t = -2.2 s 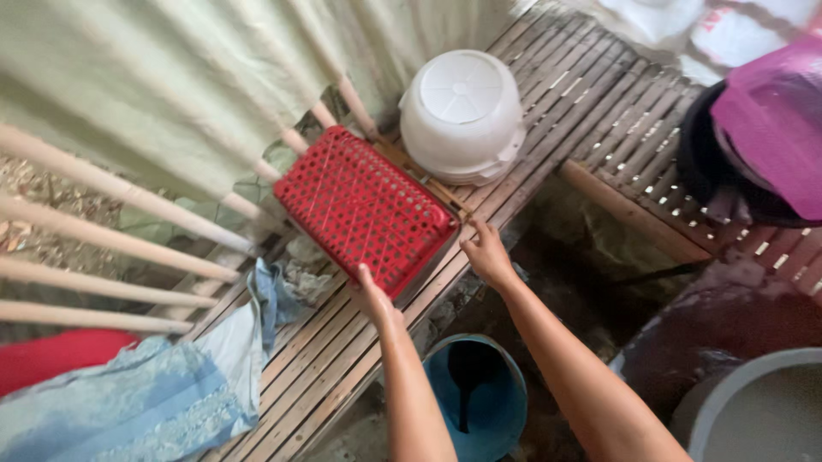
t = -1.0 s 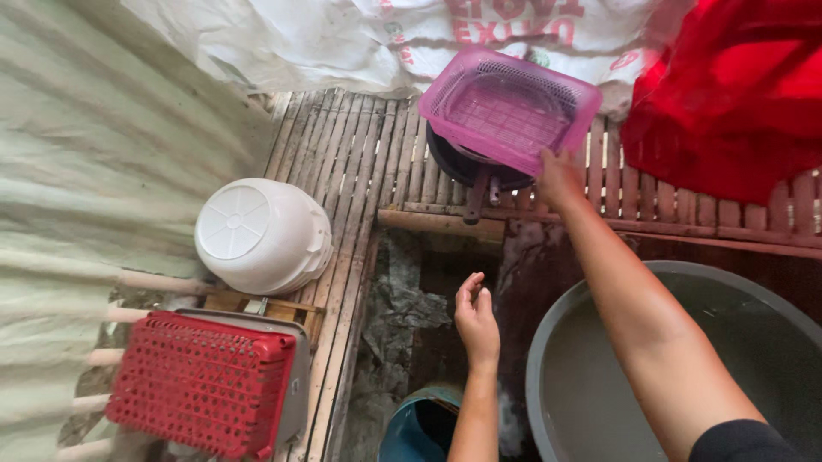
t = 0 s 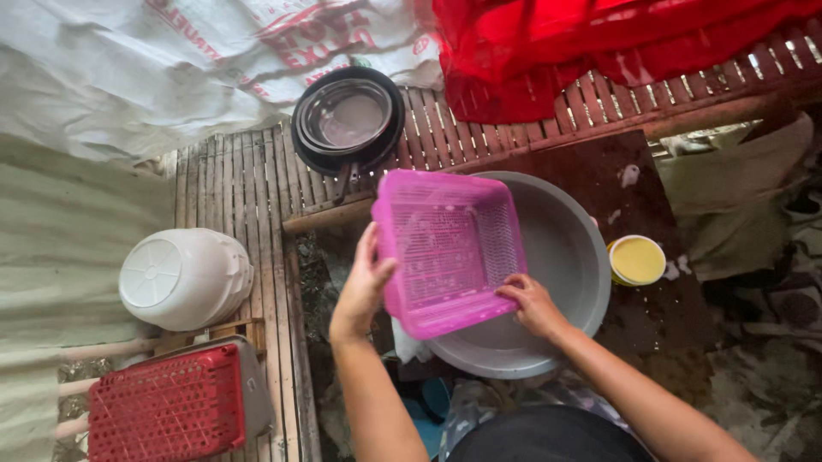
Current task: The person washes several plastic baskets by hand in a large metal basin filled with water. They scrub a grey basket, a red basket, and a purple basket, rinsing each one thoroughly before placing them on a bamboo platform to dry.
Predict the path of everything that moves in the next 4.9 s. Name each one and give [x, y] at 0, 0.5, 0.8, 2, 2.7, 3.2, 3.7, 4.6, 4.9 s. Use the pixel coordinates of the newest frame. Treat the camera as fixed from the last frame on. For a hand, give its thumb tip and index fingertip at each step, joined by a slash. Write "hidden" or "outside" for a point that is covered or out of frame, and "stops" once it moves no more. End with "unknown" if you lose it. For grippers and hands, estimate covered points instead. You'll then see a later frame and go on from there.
purple plastic basket: [448, 250] [474, 282] [472, 283] [483, 285] [476, 248] [488, 246] [486, 246] [485, 248] [476, 253]
left hand: [398, 261]/[377, 222] [434, 275]/[410, 255] [424, 291]/[408, 262] [426, 291]/[410, 267] [431, 287]/[423, 260] [442, 296]/[421, 276] [436, 297]/[424, 286] [428, 269]/[424, 242] [443, 259]/[459, 223]
right hand: [516, 308]/[497, 293] [528, 311]/[519, 305] [521, 296]/[515, 279] [469, 285]/[484, 259] [482, 279]/[487, 267] [488, 277]/[501, 254] [482, 307]/[479, 287] [482, 296]/[475, 279] [483, 333]/[472, 305]

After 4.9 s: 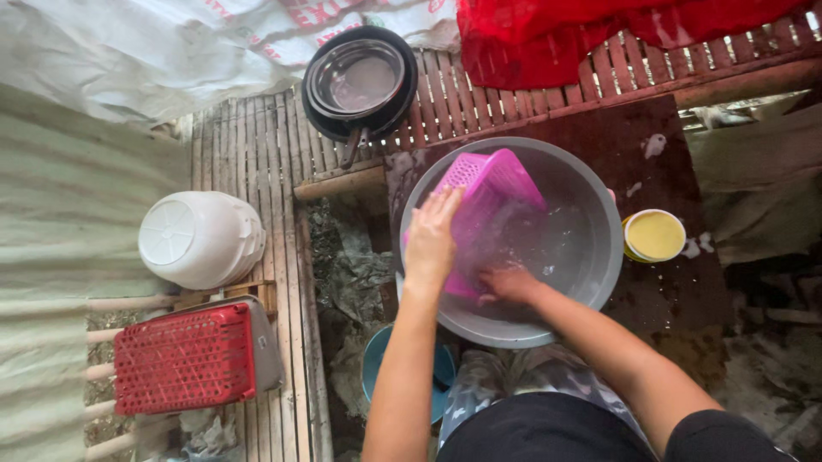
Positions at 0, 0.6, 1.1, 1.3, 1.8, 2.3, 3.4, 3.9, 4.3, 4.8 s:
purple plastic basket: [478, 218] [495, 217] [473, 212] [479, 205] [488, 199] [493, 209] [488, 207] [496, 217] [484, 219] [489, 219]
left hand: [442, 223]/[459, 186] [454, 250]/[429, 204] [427, 242]/[418, 214] [438, 215]/[417, 171] [452, 260]/[430, 215] [442, 234]/[449, 195] [412, 254]/[401, 243] [421, 228]/[412, 223] [464, 236]/[455, 190] [475, 230]/[470, 173]
right hand: [485, 301]/[476, 273] [510, 265]/[503, 250] [486, 286]/[492, 264] [487, 297]/[475, 259] [506, 260]/[502, 238] [485, 282]/[466, 269] [508, 276]/[497, 247] [506, 262]/[494, 244] [489, 294]/[460, 262] [476, 258]/[481, 239]

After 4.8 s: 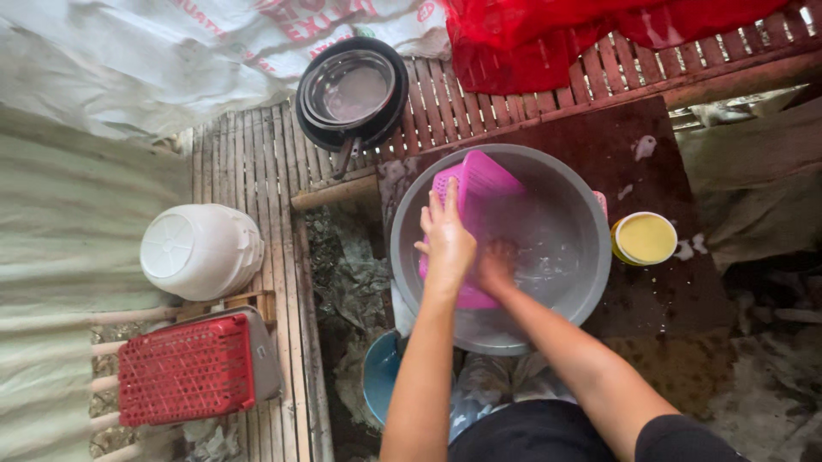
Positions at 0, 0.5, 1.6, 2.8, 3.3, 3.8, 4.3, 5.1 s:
purple plastic basket: [473, 225] [468, 236] [473, 253] [477, 202] [461, 232] [465, 236] [477, 238] [468, 244]
left hand: [459, 236]/[452, 179] [459, 223]/[426, 195] [401, 255]/[390, 241] [439, 204]/[457, 192] [425, 203]/[423, 188] [444, 204]/[443, 191] [447, 210]/[446, 188] [442, 202]/[435, 172]
right hand: [467, 263]/[472, 244] [486, 269]/[493, 242] [535, 232]/[553, 197] [484, 264]/[511, 218] [555, 225]/[544, 226] [463, 185]/[461, 158] [554, 220]/[547, 220] [440, 188]/[444, 151]

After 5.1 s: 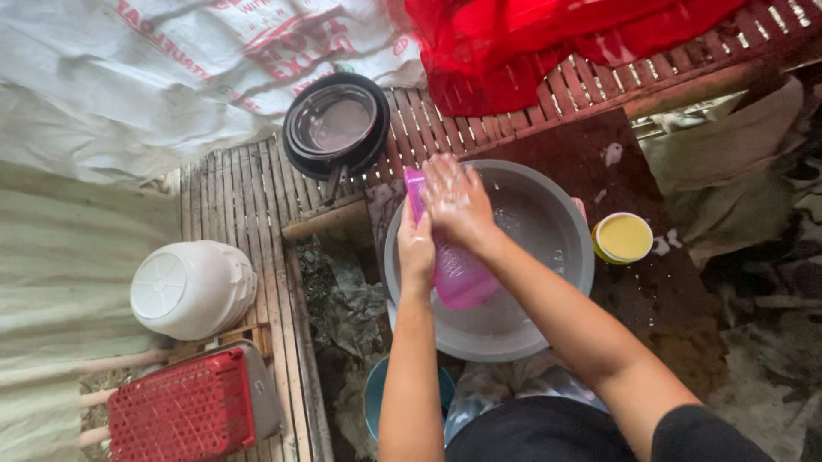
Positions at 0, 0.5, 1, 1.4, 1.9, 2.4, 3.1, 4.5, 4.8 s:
purple plastic basket: [456, 250] [440, 251] [446, 256] [452, 251] [453, 250] [463, 225] [466, 232] [461, 243] [457, 230]
left hand: [428, 213]/[420, 186] [403, 224]/[400, 203] [387, 238]/[377, 215] [424, 228]/[392, 210] [412, 230]/[387, 213] [408, 205]/[413, 193] [458, 245]/[447, 219] [422, 220]/[427, 213] [407, 238]/[411, 234]
right hand: [425, 200]/[427, 166] [444, 188]/[435, 177] [499, 200]/[494, 204] [440, 217]/[437, 189] [528, 215]/[521, 215] [449, 210]/[446, 196] [532, 223]/[522, 227] [409, 197]/[408, 178] [476, 140]/[471, 148]

